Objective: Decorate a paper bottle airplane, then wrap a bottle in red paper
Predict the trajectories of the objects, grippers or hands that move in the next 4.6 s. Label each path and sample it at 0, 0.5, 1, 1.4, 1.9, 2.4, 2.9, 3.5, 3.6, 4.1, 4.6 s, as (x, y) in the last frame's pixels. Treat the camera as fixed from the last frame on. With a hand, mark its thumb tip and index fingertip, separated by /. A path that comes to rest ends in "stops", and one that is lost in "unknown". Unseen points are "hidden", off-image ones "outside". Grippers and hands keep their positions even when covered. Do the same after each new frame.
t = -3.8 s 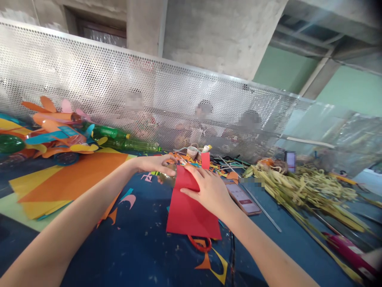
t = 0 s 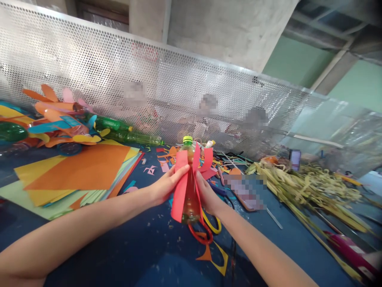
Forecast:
red paper sheet: (183, 183) (180, 182) (180, 186) (181, 187) (179, 189) (183, 192) (189, 183) (190, 164) (192, 165) (195, 175) (190, 187)
plastic bottle with yellow-green cap: (190, 183) (180, 178) (180, 182) (182, 182) (180, 184) (183, 186) (186, 177) (185, 162) (187, 163) (189, 173) (189, 188)
left hand: (190, 165)/(192, 165) (186, 165)/(182, 158) (177, 165)/(175, 157) (182, 167)/(174, 155) (182, 167)/(178, 160) (176, 161)/(191, 164) (182, 154)/(186, 155) (176, 151)/(170, 149) (177, 154)/(176, 152) (174, 155)/(174, 145) (180, 203)/(191, 170)
right hand: (193, 170)/(183, 165) (189, 175)/(193, 156) (185, 181)/(194, 162) (186, 179)/(197, 160) (182, 182)/(194, 157) (180, 181)/(201, 155) (183, 182)/(195, 150) (201, 168)/(202, 156) (205, 166)/(203, 160) (206, 171)/(204, 167) (200, 170)/(196, 176)

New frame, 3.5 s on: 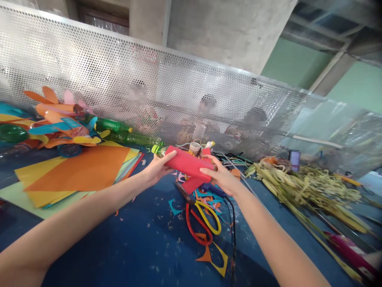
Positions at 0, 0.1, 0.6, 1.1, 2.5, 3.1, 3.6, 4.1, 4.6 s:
red paper sheet: (190, 165) (191, 166) (194, 176) (189, 188) (157, 164) (167, 176) (179, 194) stops
plastic bottle with yellow-green cap: (184, 163) (186, 163) (189, 174) (188, 188) (151, 168) (160, 178) (175, 194) stops
scissors with red and yellow handles: (198, 212) (198, 212) (198, 212) (198, 212) hidden (206, 157) stops
left hand: (175, 152)/(170, 150) (177, 155)/(175, 153) (173, 156)/(173, 146) (179, 203)/(190, 171) (158, 172)/(153, 152) (162, 188)/(167, 163) (168, 206)/(179, 184) (172, 201)/(179, 184) (171, 194)/(181, 185)
right hand: (201, 168)/(201, 157) (204, 166)/(203, 161) (205, 172)/(204, 168) (199, 170)/(196, 177) unknown

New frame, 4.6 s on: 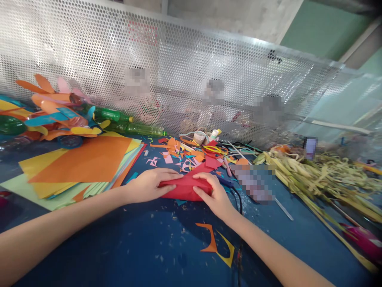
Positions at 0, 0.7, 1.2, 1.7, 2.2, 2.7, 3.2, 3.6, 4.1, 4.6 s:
red paper sheet: (185, 188) (184, 189) (184, 188) (184, 187) (184, 186) (185, 183) (185, 184) (185, 185) (183, 180) (179, 173)
plastic bottle with yellow-green cap: (180, 188) (180, 188) (179, 188) (179, 187) (180, 186) (180, 182) (180, 184) (180, 185) (178, 181) (174, 175)
left hand: (174, 186)/(185, 177) (173, 186)/(185, 181) (173, 198)/(184, 181) (172, 195)/(183, 177) (172, 195)/(184, 184) (171, 191)/(183, 180) (173, 192)/(183, 182) (173, 193)/(184, 174) (173, 187)/(182, 172) (171, 176)/(173, 164)
right hand: (196, 186)/(194, 178) (196, 187)/(190, 183) (200, 190)/(189, 185) (201, 189)/(190, 184) (208, 194)/(197, 187) (204, 186)/(202, 169) (203, 188)/(197, 173) (203, 188)/(196, 175) (210, 182)/(205, 170) (218, 179)/(216, 172)

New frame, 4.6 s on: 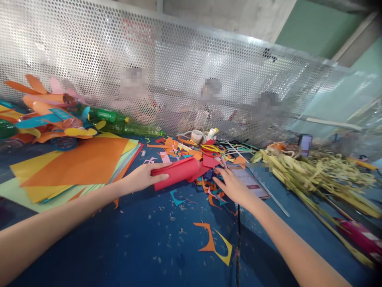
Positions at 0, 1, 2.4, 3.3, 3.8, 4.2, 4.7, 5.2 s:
red paper sheet: (175, 173) (176, 173) (176, 174) (175, 174) (176, 171) (168, 150) (173, 169) (174, 172)
plastic bottle with yellow-green cap: (171, 175) (171, 174) (171, 176) (170, 175) (171, 173) (164, 153) (167, 172) (169, 174)
blue hot glue gun: (213, 175) (226, 171) (224, 164) (218, 138) (219, 145) (205, 170) (202, 176) (221, 181)
red paper strip: (202, 167) (210, 167) (211, 151) (206, 148) (202, 164) stops
left hand: (167, 176)/(170, 164) (168, 176)/(171, 164) (169, 178)/(173, 165) (168, 177)/(172, 164) (168, 172)/(171, 160) (161, 155)/(161, 143) (166, 170)/(168, 159) (168, 175)/(170, 163)
right hand: (215, 178)/(213, 171) (234, 178)/(226, 167) (227, 162)/(224, 153) (225, 147)/(219, 146) (231, 145)/(230, 147) (213, 168)/(212, 169) (208, 179)/(204, 171) (217, 169)/(221, 170)

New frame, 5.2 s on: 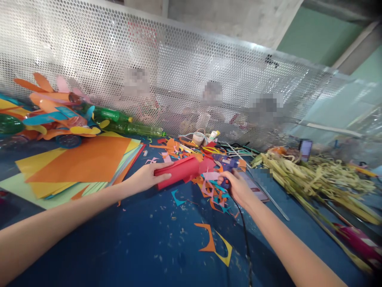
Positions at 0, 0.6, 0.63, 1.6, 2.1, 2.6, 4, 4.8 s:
blue hot glue gun: (223, 183) (201, 195) (201, 195) (188, 195) (194, 189) (191, 192) (220, 175) (209, 180)
left hand: (171, 175)/(172, 163) (176, 184)/(178, 168) (176, 184)/(179, 168) (169, 187)/(179, 169) (174, 185)/(179, 169) (171, 186)/(179, 168) (175, 184)/(178, 168) (175, 185)/(178, 169)
right hand: (219, 171)/(222, 172) (193, 202)/(195, 213) (192, 203)/(195, 213) (180, 202)/(179, 202) (187, 195)/(191, 207) (184, 198)/(189, 212) (211, 179)/(213, 188) (202, 184)/(207, 196)

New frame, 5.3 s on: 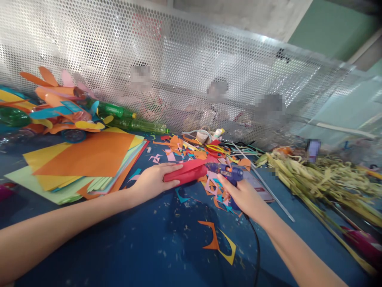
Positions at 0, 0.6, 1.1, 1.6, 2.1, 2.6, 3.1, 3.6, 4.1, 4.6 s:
blue hot glue gun: (227, 173) (228, 171) (216, 178) (228, 174) (218, 189) (212, 188) stops
left hand: (179, 181)/(182, 166) (179, 181)/(182, 166) (180, 181)/(182, 166) (179, 181)/(182, 165) (179, 181)/(184, 167) (180, 186)/(187, 173) (181, 186)/(187, 173) (180, 186)/(185, 176) (173, 188)/(183, 168) (172, 187)/(172, 180)
right hand: (217, 176)/(224, 192) (220, 176)/(223, 192) (209, 182)/(213, 195) (219, 178)/(217, 185) (220, 197)/(227, 194) (208, 182)/(200, 168) (211, 183)/(201, 177) (205, 184)/(196, 173) (204, 184)/(193, 172) (199, 187)/(189, 176)

